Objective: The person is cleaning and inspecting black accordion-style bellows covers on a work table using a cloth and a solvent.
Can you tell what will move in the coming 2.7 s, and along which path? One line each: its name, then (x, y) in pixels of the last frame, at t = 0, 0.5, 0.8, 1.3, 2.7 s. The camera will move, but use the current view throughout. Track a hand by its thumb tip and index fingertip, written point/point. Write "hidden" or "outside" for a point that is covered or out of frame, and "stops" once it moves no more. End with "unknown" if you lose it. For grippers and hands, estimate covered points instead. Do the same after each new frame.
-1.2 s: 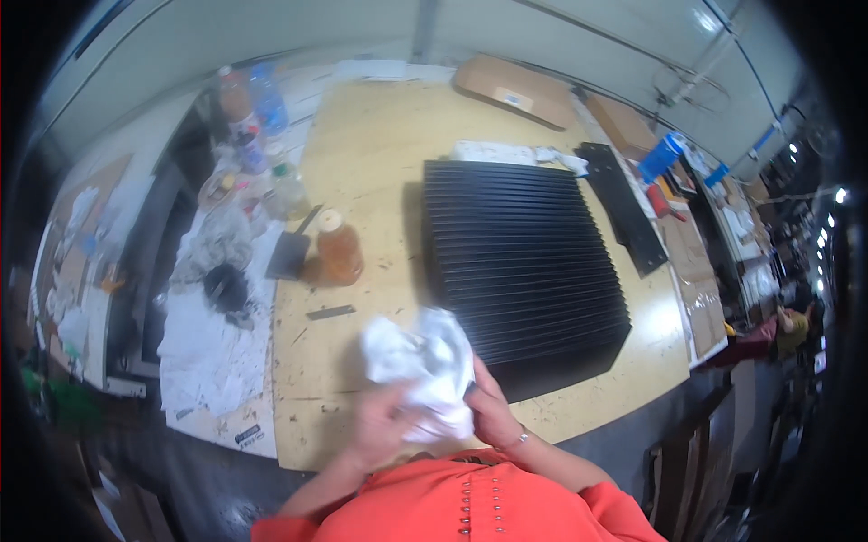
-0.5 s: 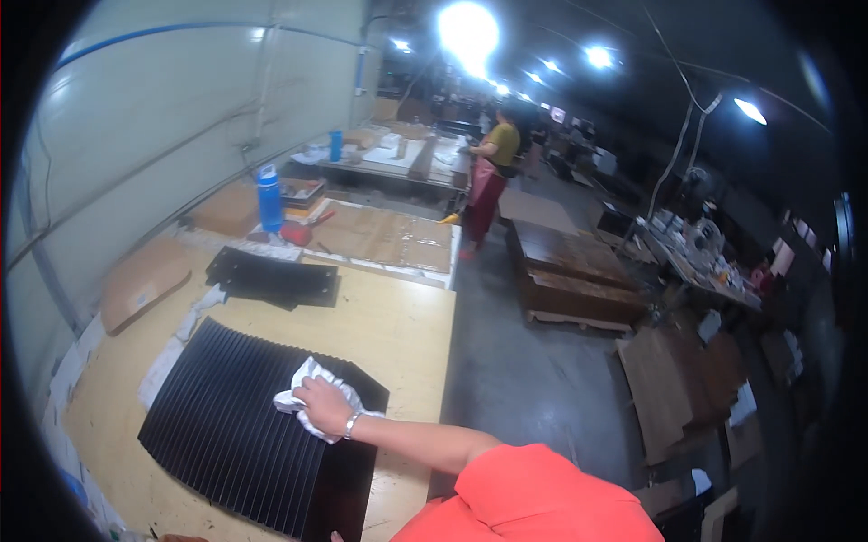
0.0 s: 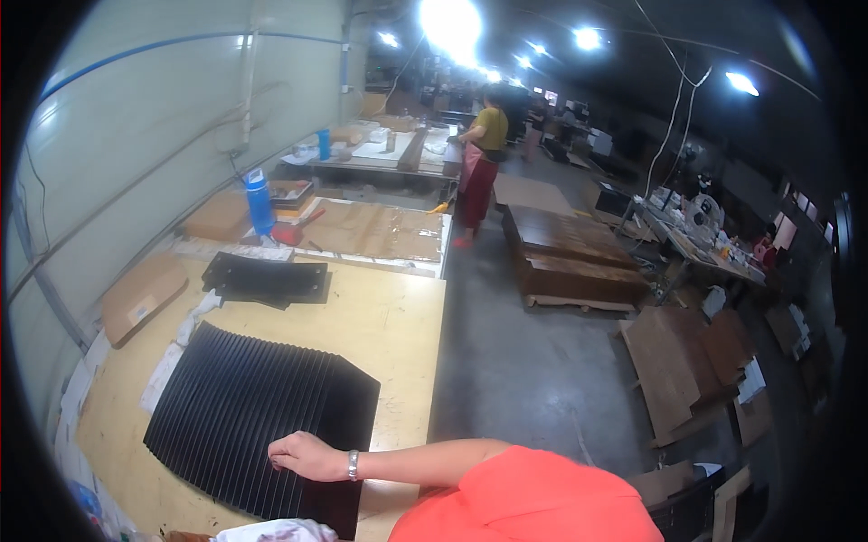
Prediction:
white cleaning cloth: (278, 533) (279, 534) (277, 506) hidden outside
right hand: (274, 478)/(273, 477) (275, 500)/(269, 496) outside/(261, 536) outside outside/(170, 534)

